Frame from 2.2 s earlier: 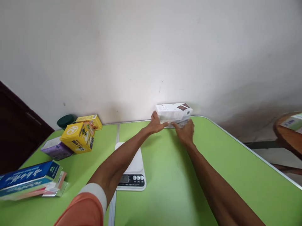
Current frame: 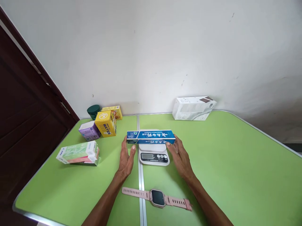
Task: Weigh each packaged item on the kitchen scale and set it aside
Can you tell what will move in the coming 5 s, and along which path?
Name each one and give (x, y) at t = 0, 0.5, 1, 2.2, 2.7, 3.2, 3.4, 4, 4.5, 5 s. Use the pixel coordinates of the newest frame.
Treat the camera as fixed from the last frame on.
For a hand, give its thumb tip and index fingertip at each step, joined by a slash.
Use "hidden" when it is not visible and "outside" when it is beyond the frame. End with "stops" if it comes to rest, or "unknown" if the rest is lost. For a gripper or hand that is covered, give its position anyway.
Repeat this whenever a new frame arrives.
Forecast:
blue toothpaste box: (151, 136) (150, 136) (150, 136) (200, 123) stops
light green toothpaste box: (77, 151) (77, 151) (77, 151) (77, 151) (77, 151) (77, 151) (77, 151) (114, 136) (150, 138) (150, 139)
left hand: (132, 145)/(127, 135) (119, 141)/(120, 137) (127, 144)/(123, 136) (199, 129)/(176, 121) (205, 132)/(173, 124) (77, 158)/(55, 155) (57, 155)/(52, 154) (99, 149)/(94, 137) (137, 147)/(130, 137) (118, 140)/(119, 136)
right hand: (168, 141)/(169, 133) (183, 141)/(179, 140) (179, 141)/(175, 137) (223, 124)/(229, 126) (210, 128)/(216, 124) (167, 151)/(166, 140) (97, 157)/(104, 143) (125, 145)/(134, 130) (167, 143)/(166, 136) (183, 142)/(178, 139)

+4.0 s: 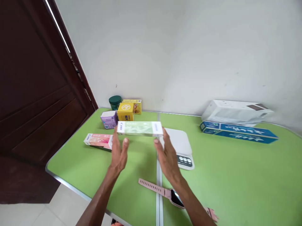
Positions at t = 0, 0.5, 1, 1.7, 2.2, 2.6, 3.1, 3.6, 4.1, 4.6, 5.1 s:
light green toothpaste box: (140, 129) (176, 138) (174, 139) (177, 138) (239, 126) (240, 122) (239, 126) stops
pink toothpaste box: (100, 140) (100, 140) (100, 140) (100, 140) (100, 140) (100, 140) (100, 140) (100, 140) (113, 133) (176, 134) (174, 138)
left hand: (126, 138)/(118, 126) (161, 144)/(152, 133) (139, 133)/(138, 130) (165, 149)/(154, 133) (245, 131)/(213, 116) (248, 131)/(214, 116) (195, 157)/(174, 132) (86, 135)/(77, 134) (96, 137)/(94, 130) (159, 140)/(151, 130) (143, 134)/(139, 129)
right hand: (153, 140)/(161, 126) (199, 147)/(195, 140) (220, 150)/(209, 145) (206, 150)/(201, 140) (299, 134)/(276, 130) (279, 123)/(275, 122) (247, 150)/(254, 137) (114, 154)/(121, 136) (122, 144)/(131, 129) (198, 143)/(200, 132) (220, 149)/(210, 145)

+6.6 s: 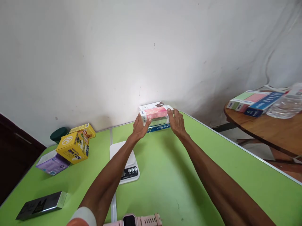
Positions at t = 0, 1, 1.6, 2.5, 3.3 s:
pink toothpaste box: (157, 113) (154, 119) stops
black and silver R&O box: (42, 205) (42, 205) (57, 195) (122, 153) (120, 152)
left hand: (150, 118)/(140, 114) (15, 211)/outside (29, 209)/(36, 198) (90, 165)/(92, 157) (108, 172)/(102, 157)
right hand: (168, 108)/(169, 109) (73, 208)/(78, 181) (50, 212)/(73, 177) (148, 147)/(150, 143) (133, 159)/(134, 147)

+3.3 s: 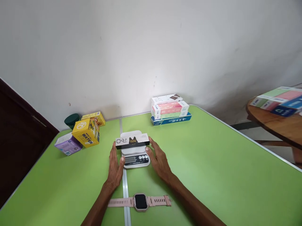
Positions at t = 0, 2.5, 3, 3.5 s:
black and silver R&O box: (132, 141) (170, 103) stops
yellow WATER box: (86, 132) (87, 134) (88, 145) (120, 135)
left hand: (122, 157)/(115, 143) (89, 139)/(83, 138) (93, 153)/(87, 152) (125, 145)/(117, 141)

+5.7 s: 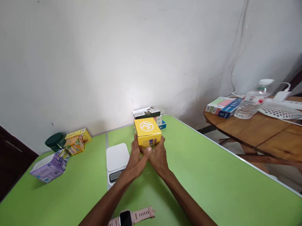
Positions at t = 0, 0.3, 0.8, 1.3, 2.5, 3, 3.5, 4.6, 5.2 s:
yellow WATER box: (148, 132) (170, 129) (168, 124) stops
purple tissue pack: (49, 168) (49, 168) (49, 168) (49, 168) (71, 164) (115, 151) (117, 152) (130, 139) (148, 133)
left hand: (148, 147)/(139, 134) (174, 139)/(159, 128) (172, 140)/(157, 130) (70, 166)/(56, 165) (66, 176)/(64, 169) (112, 166)/(108, 155) (87, 164)/(88, 157) (132, 149)/(124, 138) (151, 141)/(139, 135)
right hand: (141, 145)/(154, 135) (163, 136)/(175, 133) (161, 129)/(173, 125) (143, 150)/(150, 139) (73, 182)/(78, 162) (120, 163)/(120, 150) (137, 148)/(138, 143) (138, 147)/(139, 136) (155, 141)/(157, 139)

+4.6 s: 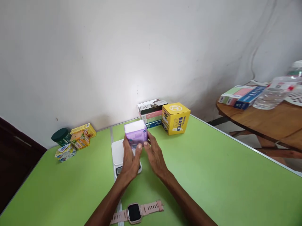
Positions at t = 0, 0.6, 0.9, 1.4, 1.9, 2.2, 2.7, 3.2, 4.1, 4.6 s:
purple tissue pack: (136, 134) (155, 127) (157, 125) stops
white and yellow soap box: (65, 153) (65, 153) (65, 153) (65, 153) (65, 153) (67, 153) (66, 172) (112, 150) (120, 147) (120, 147)
left hand: (139, 145)/(130, 133) (158, 136)/(145, 130) unknown
right hand: (144, 142)/(145, 131) (163, 136)/(164, 134) (160, 136)/(157, 137) (158, 140)/(159, 137) (92, 156)/(95, 152) (76, 158)/(79, 151) (70, 178)/(69, 173) (112, 160)/(118, 147) (142, 141)/(140, 145) (138, 140)/(135, 143)

